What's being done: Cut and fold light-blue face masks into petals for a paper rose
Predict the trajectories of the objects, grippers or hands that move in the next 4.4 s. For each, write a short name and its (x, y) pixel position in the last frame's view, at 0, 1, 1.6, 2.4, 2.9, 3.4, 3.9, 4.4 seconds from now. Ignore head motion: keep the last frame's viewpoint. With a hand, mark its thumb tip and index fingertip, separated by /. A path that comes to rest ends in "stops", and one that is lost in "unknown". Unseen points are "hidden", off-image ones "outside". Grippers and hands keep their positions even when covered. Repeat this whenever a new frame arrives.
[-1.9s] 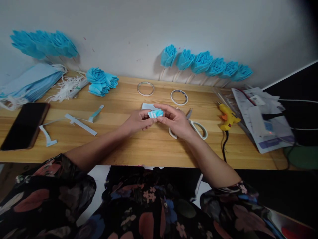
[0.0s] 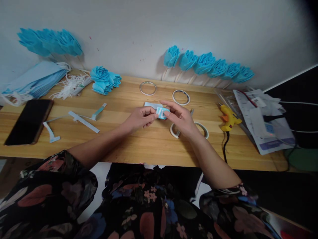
right hand: (163, 113)/(158, 103) (158, 118)/(155, 105) (160, 115)/(157, 102) (161, 114)/(156, 103) (159, 117)/(155, 106) (159, 118)/(156, 104) (160, 115)/(157, 103) (159, 118)/(155, 105)

